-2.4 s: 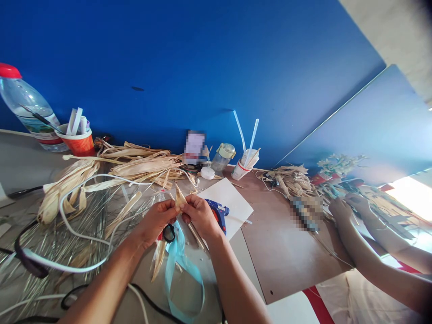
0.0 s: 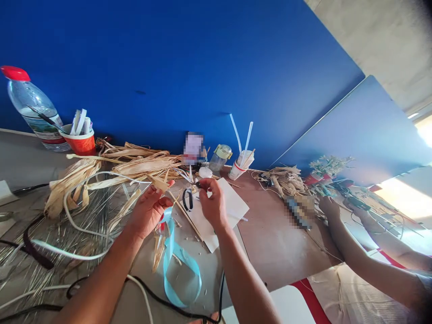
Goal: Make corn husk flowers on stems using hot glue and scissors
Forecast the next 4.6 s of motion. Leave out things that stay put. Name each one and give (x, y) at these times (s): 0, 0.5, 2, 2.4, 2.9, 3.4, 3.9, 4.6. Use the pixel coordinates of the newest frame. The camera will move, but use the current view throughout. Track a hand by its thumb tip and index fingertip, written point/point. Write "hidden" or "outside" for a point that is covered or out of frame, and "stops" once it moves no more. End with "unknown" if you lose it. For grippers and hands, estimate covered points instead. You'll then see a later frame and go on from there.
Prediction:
black-handled scissors: (191, 187) (176, 199) (185, 200) (178, 202) (177, 206) stops
left hand: (166, 189)/(165, 186) (164, 189)/(163, 192) (166, 189)/(161, 192) (163, 189)/(158, 191) (168, 193)/(163, 194) stops
right hand: (203, 191)/(199, 183) (183, 202)/(180, 198) (182, 208)/(177, 197) (186, 215)/(174, 206) (179, 215)/(170, 207) stops

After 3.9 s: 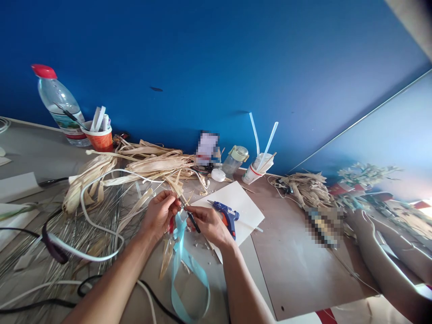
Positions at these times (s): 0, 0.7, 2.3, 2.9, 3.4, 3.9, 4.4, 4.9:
black-handled scissors: (188, 213) (188, 213) (205, 195) (208, 195) (211, 194) (209, 193) (206, 193) (204, 195)
corn husk piece: (175, 188) (176, 189) (188, 200) (191, 199) (177, 186) (191, 205) (195, 199) (196, 202)
left hand: (180, 196)/(175, 197) (180, 194)/(174, 197) (189, 207)/(186, 208) (191, 208)/(188, 209) (179, 196)/(177, 194) (186, 202)/(186, 198) (191, 208)/(194, 209) (194, 210)/(196, 211)
right hand: (190, 220)/(178, 213) (190, 219)/(178, 213) (200, 202)/(203, 191) (203, 203)/(206, 193) (209, 202)/(208, 194) (205, 201)/(208, 187) (203, 202)/(206, 191) (198, 204)/(207, 190)

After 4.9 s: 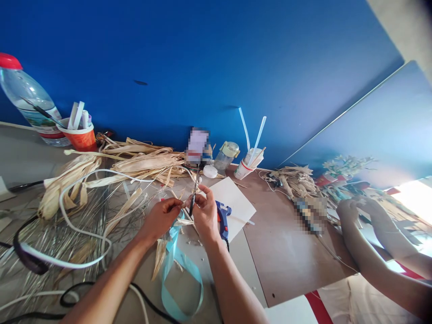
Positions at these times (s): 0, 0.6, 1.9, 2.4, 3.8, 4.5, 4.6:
black-handled scissors: (194, 193) (196, 193) (186, 209) (189, 214) (190, 213) (188, 202) (187, 203)
corn husk piece: (186, 200) (187, 199) (176, 201) (181, 206) (176, 203) (170, 194) (171, 194)
left hand: (185, 208)/(187, 209) (184, 203)/(183, 206) (169, 201)/(172, 199) (170, 201)/(173, 202) (165, 195)/(168, 195) (168, 191)/(168, 192) (169, 192)/(168, 192)
right hand: (189, 202)/(197, 188) (190, 199)/(200, 191) (189, 217)/(182, 207) (192, 219)/(184, 211) (198, 221)/(188, 212) (191, 209)/(187, 200) unknown

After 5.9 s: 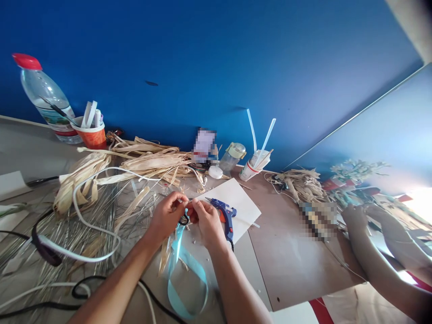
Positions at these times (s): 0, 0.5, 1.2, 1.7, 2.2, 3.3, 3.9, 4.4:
left hand: (187, 201)/(188, 203) (190, 203)/(191, 203) (190, 202)/(189, 204) (178, 194)/(181, 195) (163, 188)/(167, 186) (175, 201)/(180, 200) (173, 206)/(173, 210) (172, 206)/(172, 211)
right hand: (193, 198)/(188, 211) (201, 197)/(201, 207) (199, 201)/(197, 207) (193, 215)/(187, 213) (178, 228)/(171, 230) (195, 204)/(192, 208) (192, 210)/(188, 213) (192, 208)/(190, 212)

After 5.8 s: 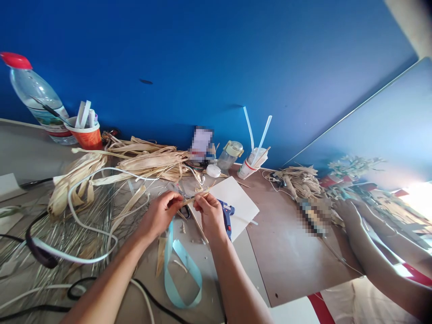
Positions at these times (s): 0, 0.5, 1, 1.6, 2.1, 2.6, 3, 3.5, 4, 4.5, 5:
corn husk piece: (194, 197) (205, 192) (200, 198) (183, 194) (187, 198) (186, 198) (186, 199) (188, 198) (200, 202) (194, 196) (182, 206)
light blue ribbon: (180, 259) (169, 273) (172, 261) stops
left hand: (184, 201)/(184, 202) (186, 268)/(199, 276) (187, 203)/(188, 210) (187, 205)/(186, 209) (190, 210)/(187, 214) (190, 211)/(183, 216) (190, 210)/(183, 216) (189, 211)/(183, 217) (174, 192)/(168, 201) (177, 194)/(178, 194) (185, 202)/(183, 207)
right hand: (198, 195)/(198, 200) (212, 190)/(212, 194) (202, 194)/(203, 199) (185, 204)/(185, 204) (185, 208)/(189, 214) (183, 213)/(189, 218) (183, 213)/(188, 217) (185, 214)/(188, 217) (205, 203)/(208, 211) (190, 208)/(194, 212) (185, 208)/(186, 212)

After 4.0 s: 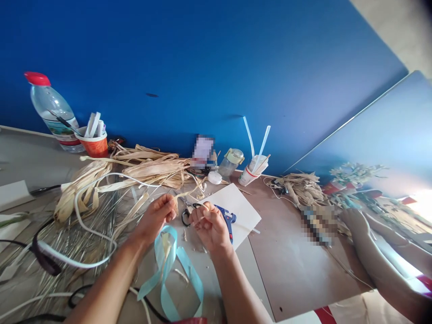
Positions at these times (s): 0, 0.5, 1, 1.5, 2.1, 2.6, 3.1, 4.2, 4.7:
corn husk piece: (203, 210) (196, 204) (185, 213) (182, 213) (189, 209) (186, 205) (181, 205) (190, 213) (189, 210)
left hand: (177, 200)/(171, 208) (180, 201)/(180, 201) (188, 210)/(185, 214) (185, 205)/(179, 211) (187, 205)/(186, 209) (184, 201)/(179, 205) (181, 202)/(177, 203) (181, 204)/(177, 206) (183, 206)/(178, 206)
right hand: (207, 210)/(210, 219) (193, 215)/(196, 220) (187, 215)/(188, 220) (185, 218)/(175, 219) (194, 206)/(198, 219) (199, 207)/(195, 199) (191, 219)/(180, 210) (190, 219)/(185, 210) (194, 212)/(189, 218)

